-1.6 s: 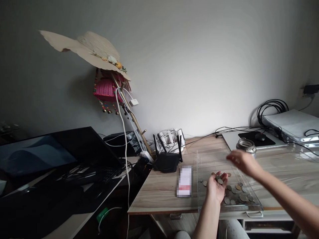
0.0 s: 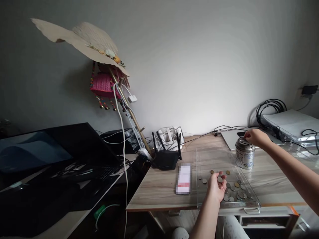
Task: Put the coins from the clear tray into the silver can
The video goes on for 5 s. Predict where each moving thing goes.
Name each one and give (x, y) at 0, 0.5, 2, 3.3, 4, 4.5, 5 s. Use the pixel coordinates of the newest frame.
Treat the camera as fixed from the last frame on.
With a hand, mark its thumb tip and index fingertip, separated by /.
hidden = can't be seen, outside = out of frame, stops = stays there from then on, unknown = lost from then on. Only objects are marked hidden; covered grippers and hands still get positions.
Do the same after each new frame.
handful of coins: (220, 179) (222, 178) (220, 173) (216, 176) stops
left hand: (219, 174)/(221, 172) (222, 169)/(225, 174) (219, 167)/(222, 167) (215, 171)/(218, 170) (213, 171)/(218, 169) stops
right hand: (248, 139)/(246, 139) (231, 153)/(229, 153) (223, 168)/(218, 168) (222, 178)/(222, 182) (244, 140)/(244, 140) (219, 179)/(218, 184) (246, 140)/(243, 140)

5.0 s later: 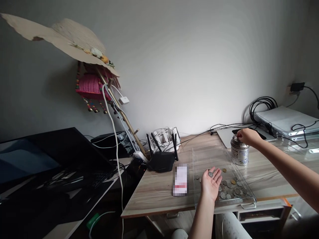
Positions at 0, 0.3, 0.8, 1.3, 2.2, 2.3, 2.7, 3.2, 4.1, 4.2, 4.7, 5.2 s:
left hand: (209, 169)/(214, 167) (209, 169)/(214, 167) (211, 166)/(221, 169) (211, 168)/(219, 166) (218, 192)/(215, 182) (217, 192)/(215, 184) (216, 193)/(218, 193) (212, 173)/(212, 173) (219, 174)/(218, 169) (218, 173)/(218, 169) (216, 171)/(216, 170) (220, 176)/(219, 170)
right hand: (240, 137)/(238, 138) (238, 139)/(237, 137) (218, 178)/(215, 178) (240, 137)/(239, 138) (224, 190)/(219, 184) (224, 191)/(221, 187) (231, 195)/(227, 190) (224, 177)/(224, 175) (240, 138)/(240, 138) (240, 138)/(240, 138) (219, 173)/(217, 172) (239, 137)/(239, 137)

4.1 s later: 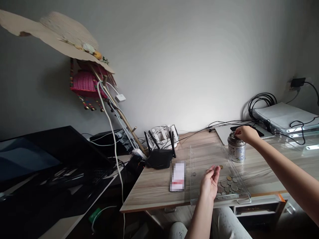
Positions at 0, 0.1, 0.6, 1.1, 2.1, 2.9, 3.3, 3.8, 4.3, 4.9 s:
silver coin: (194, 175) (194, 175) (194, 175) (194, 175) (194, 175) (194, 175) hidden hidden hidden (212, 152)
silver coin: (213, 168) (213, 168) (213, 168) (213, 168) (213, 168) (213, 168) (213, 168) (213, 166) (227, 137) hidden
dull metal coin: hidden hidden hidden hidden (214, 174) (224, 147) (234, 135) hidden hidden hidden
left hand: (214, 171)/(214, 167) (214, 170)/(213, 167) (212, 168)/(212, 167) (215, 173)/(215, 167) (207, 168)/(214, 165) (209, 165)/(215, 163) (195, 167)/(197, 164) (202, 173)/(199, 176) (200, 171)/(199, 174) (212, 154)/(209, 151)
right hand: (237, 136)/(236, 136) (237, 136)/(236, 136) (214, 170)/(213, 170) (235, 135)/(236, 135) (236, 135)/(236, 135) (227, 149)/(224, 150) (235, 135)/(234, 135) (215, 167)/(212, 165) (227, 140)/(225, 140) (215, 154)/(212, 152)

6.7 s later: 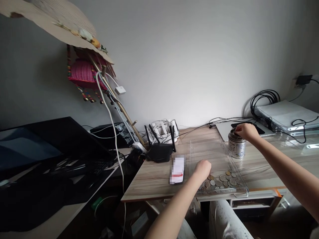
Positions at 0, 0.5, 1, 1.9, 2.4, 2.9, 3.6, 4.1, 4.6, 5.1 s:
silver coin: hidden hidden hidden hidden (214, 154) (236, 130) hidden hidden hidden hidden
left hand: (207, 167)/(209, 168) (206, 163)/(209, 160) (204, 179)/(204, 173) (199, 175)/(203, 173) (215, 156)/(213, 153) (211, 173)/(211, 169) (209, 178)/(211, 177) (209, 182)/(212, 175) (206, 185)/(208, 177) (209, 189)/(208, 185)
right hand: (236, 131)/(237, 132) (215, 159)/(213, 157) (209, 166)/(208, 162) (236, 131)/(235, 131) (217, 156)/(214, 155) (238, 131)/(237, 130) (221, 182)/(217, 181) (230, 134)/(230, 134) (225, 148)/(222, 146) (234, 183)/(231, 182)

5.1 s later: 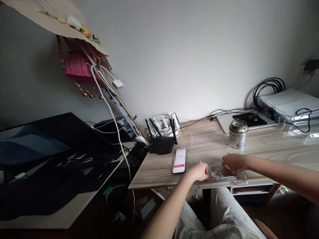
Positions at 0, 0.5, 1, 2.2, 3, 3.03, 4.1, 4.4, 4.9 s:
small bunch of coins: hidden hidden hidden (209, 161) (205, 161) (207, 161) (216, 162) (214, 161) (215, 155)
left hand: (209, 179)/(208, 175) (209, 179)/(211, 178) (215, 180)/(215, 179) (207, 157)/(209, 156) (206, 158)/(206, 155) (207, 158)/(208, 155) (217, 160)/(217, 155) (215, 155)/(214, 158) (215, 154)/(217, 154)
right hand: (234, 172)/(231, 172) (237, 173)/(234, 175) (236, 172)/(232, 172) (216, 162)/(214, 161) (223, 173)/(221, 174) (221, 170)/(220, 171) (234, 123)/(233, 123) (236, 125)/(235, 123) (216, 153)/(218, 156)

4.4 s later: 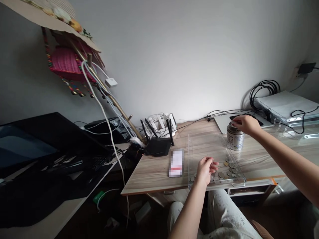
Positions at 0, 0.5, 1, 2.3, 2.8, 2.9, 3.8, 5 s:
small bunch of coins: (212, 165) (213, 158) (212, 161) hidden hidden hidden hidden hidden
left hand: (214, 158)/(213, 161) (214, 158)/(215, 157) (214, 163)/(215, 158) (202, 153)/(212, 152) (209, 156)/(215, 156) (210, 157)/(215, 157) (214, 181)/(218, 181) (208, 159)/(209, 158)
right hand: (234, 127)/(233, 125) (214, 156)/(216, 159) (238, 125)/(237, 125) (215, 163)/(213, 162) (235, 125)/(236, 125) (236, 125)/(237, 126) (237, 177)/(231, 175) (238, 177)/(232, 180)

